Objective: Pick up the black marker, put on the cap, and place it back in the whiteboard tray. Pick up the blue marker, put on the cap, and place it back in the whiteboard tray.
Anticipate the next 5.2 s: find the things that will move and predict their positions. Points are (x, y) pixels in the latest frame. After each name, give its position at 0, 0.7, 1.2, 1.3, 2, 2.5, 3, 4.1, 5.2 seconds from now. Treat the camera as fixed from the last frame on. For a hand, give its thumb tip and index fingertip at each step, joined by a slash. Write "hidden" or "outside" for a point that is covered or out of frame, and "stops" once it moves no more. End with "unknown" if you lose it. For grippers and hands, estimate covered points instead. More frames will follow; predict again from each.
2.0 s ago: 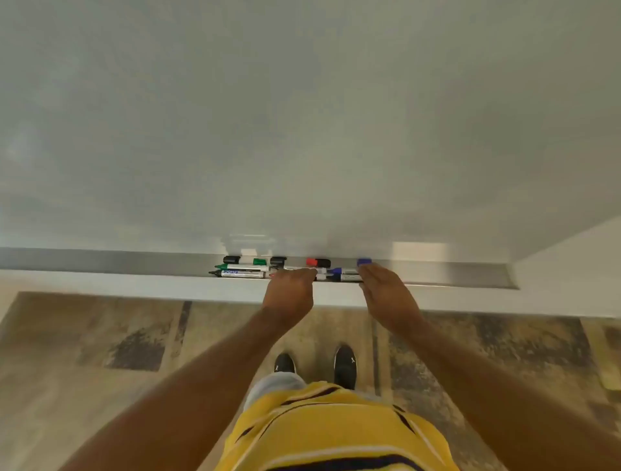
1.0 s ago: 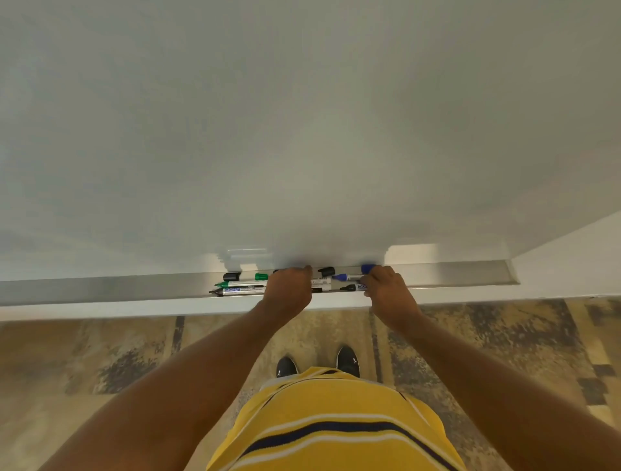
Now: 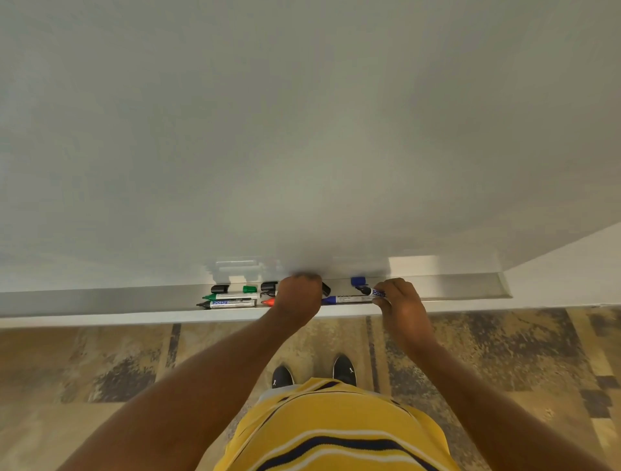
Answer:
black marker: (379, 293) (381, 293) (368, 287) (364, 288) (354, 287) (351, 287) (352, 283) (351, 290) (359, 299)
blue marker: (349, 299) (349, 299) (349, 299) (349, 299) (349, 299) (349, 299) (349, 299) (349, 299) (397, 301)
left hand: (312, 292)/(310, 289) (322, 290)/(322, 287) (327, 289)/(332, 283) (323, 288)/(328, 272) (314, 286)/(317, 276) (313, 282)/(319, 277) (315, 281)/(321, 274) (313, 296)/(321, 298) (329, 311)/(343, 301)
right hand: (379, 300)/(377, 289) (377, 297)/(376, 287) (365, 293)/(361, 278) (365, 294)/(360, 276) (365, 295)/(353, 277) (364, 294)/(354, 280) (367, 291)/(355, 276) (359, 313)/(353, 300) (398, 308)/(397, 299)

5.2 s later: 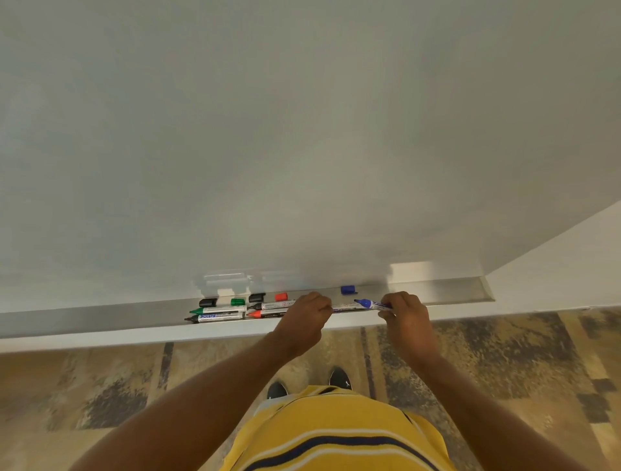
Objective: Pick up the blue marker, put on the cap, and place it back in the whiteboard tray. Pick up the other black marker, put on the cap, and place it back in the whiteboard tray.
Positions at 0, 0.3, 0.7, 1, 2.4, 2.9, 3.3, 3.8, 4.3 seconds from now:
blue marker: (379, 307) (385, 306) (395, 309) (385, 297) (339, 289) (343, 293) (339, 298) (347, 298) (347, 298)
blue marker cap: (348, 289) (351, 289) (353, 293) (340, 297) (304, 295) (317, 295) (310, 302) (296, 304) (279, 307)
black marker: (277, 305) (277, 305) (277, 305) (277, 305) (277, 305) (277, 305) (277, 305) (277, 305) (254, 308)
left hand: (316, 321)/(330, 310) (335, 299)/(341, 287) (338, 300)/(340, 299) (341, 299)/(338, 297) (298, 295)/(305, 284) (280, 305)/(289, 296) (259, 326)/(269, 318) (233, 322)/(240, 307) (231, 307)/(239, 302)
right hand: (383, 315)/(382, 306) (389, 314)/(389, 305) (398, 316)/(397, 310) (387, 305)/(387, 298) (348, 293)/(340, 279) (358, 302)/(348, 290) (353, 307)/(342, 294) (296, 307)/(284, 297) (279, 313)/(269, 301)

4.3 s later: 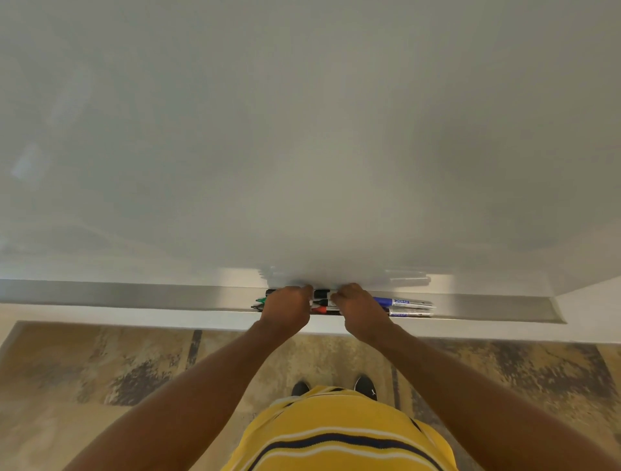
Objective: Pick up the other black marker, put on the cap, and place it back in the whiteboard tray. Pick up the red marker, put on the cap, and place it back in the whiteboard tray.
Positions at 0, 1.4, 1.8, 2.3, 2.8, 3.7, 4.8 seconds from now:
black marker: (333, 303) (375, 282) (372, 280) (371, 283) (363, 281) (338, 286) (352, 307)
black marker cap: (321, 293) (331, 286) (329, 279) (341, 280) (335, 279) (313, 286) (326, 309)
red marker: (335, 312) (335, 312) (335, 312) (335, 312) (335, 312) (333, 311) (372, 331)
left hand: (301, 300)/(308, 295) (323, 290)/(330, 284) (318, 278)/(327, 270) (326, 279)/(337, 275) (330, 281)/(341, 278) (304, 289)/(315, 286) (316, 317)/(320, 311)
right hand: (347, 311)/(336, 298) (375, 290)/(368, 271) (377, 284)/(363, 269) (372, 287)/(363, 271) (361, 283)/(354, 268) (345, 322)/(337, 312) (377, 348)/(367, 325)

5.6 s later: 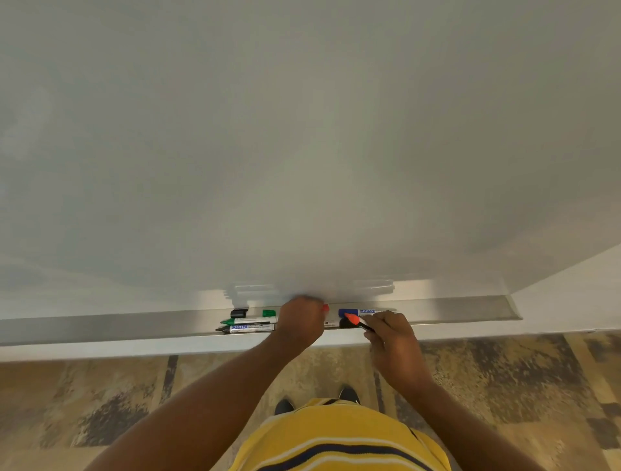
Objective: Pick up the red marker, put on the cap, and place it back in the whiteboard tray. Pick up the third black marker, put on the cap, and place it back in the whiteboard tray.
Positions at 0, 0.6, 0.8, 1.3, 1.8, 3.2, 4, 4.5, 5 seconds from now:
red marker: (368, 327) (336, 300) (329, 300) (318, 302) (308, 303) (323, 320) (256, 334) stops
red marker cap: (325, 308) (299, 300) (295, 299) (301, 300) (299, 300) hidden (285, 320) stops
black marker: (246, 328) (246, 328) (246, 328) (246, 328) (246, 328) (246, 328) (246, 328) (232, 333) (264, 331)
left hand: (324, 303)/(320, 312) (297, 305)/(303, 295) (297, 301)/(300, 292) (295, 298)/(303, 291) (297, 298)/(304, 295) (302, 326)/(310, 316) (215, 328)/(226, 314) (223, 318)/(223, 319) (238, 310)/(229, 324)
right hand: (371, 337)/(364, 321) (354, 305)/(344, 291) (349, 303)/(338, 289) (342, 300)/(334, 285) (329, 303)/(320, 287) (387, 321)/(371, 304) (267, 332)/(255, 325) (263, 331)/(258, 325) (294, 341)/(286, 330)

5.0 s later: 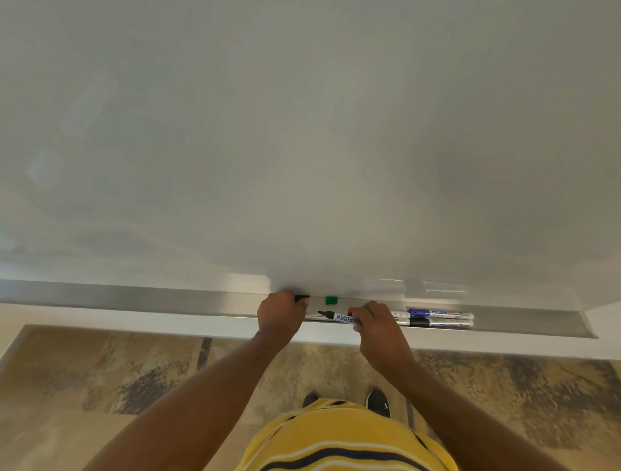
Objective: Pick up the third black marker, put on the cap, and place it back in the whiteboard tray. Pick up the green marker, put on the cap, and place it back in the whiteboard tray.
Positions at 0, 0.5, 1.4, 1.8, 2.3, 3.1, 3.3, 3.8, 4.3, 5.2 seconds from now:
black marker: (347, 319) (349, 315) (357, 294) (349, 295) (342, 290) (307, 300) (307, 298) (314, 316) (317, 317) (333, 320)
black marker cap: (302, 297) (305, 300) (312, 290) (321, 293) (317, 288) (282, 299) (282, 298) (289, 312) hidden hidden
green marker: (317, 312) (317, 312) (317, 312) (317, 312) (317, 312) (309, 316) (309, 317) (318, 350) (357, 320) (386, 307)
left hand: (304, 298)/(294, 310) (306, 298)/(298, 307) (302, 289)/(311, 285) (308, 291)/(318, 286) (304, 286)/(314, 283) (277, 302)/(285, 299) (276, 302)/(286, 300) (282, 316)/(291, 316) (297, 311)/(305, 308) (332, 298)/(335, 292)
right hand: (360, 334)/(354, 322) (361, 325)/(356, 316) (374, 298)/(363, 286) (367, 296)/(354, 288) (362, 293)/(349, 281) (332, 326)/(319, 315) (330, 321)/(322, 314) (338, 360)/(323, 346) (366, 329)/(359, 315) (388, 318)/(384, 308)

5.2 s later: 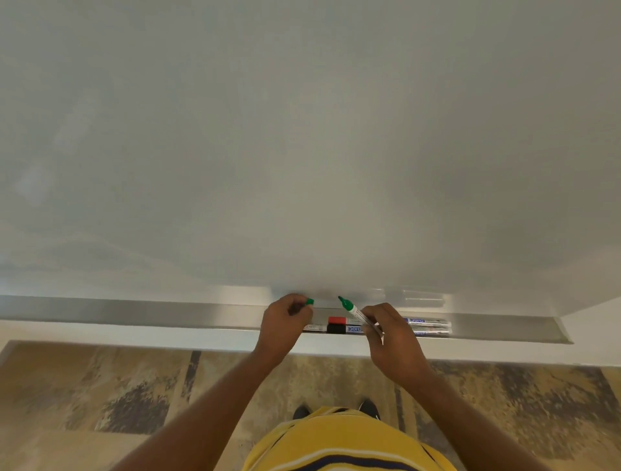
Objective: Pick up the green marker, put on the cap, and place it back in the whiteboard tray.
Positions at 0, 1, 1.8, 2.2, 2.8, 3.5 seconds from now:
green marker: (360, 316) (343, 306) (309, 304) (304, 319) (310, 321) (310, 321)
green marker cap: (309, 301) (318, 304) (283, 303) (282, 316) hidden hidden
left hand: (309, 308)/(312, 301) (311, 306)/(318, 299) (281, 304)/(286, 304) (276, 318)/(281, 319) (295, 327)/(299, 323) (290, 325)/(300, 322)
right hand: (363, 327)/(359, 317) (367, 315)/(354, 298) (367, 308)/(360, 289) (371, 330)/(362, 316) (409, 332)/(392, 319) (421, 337)/(405, 322)

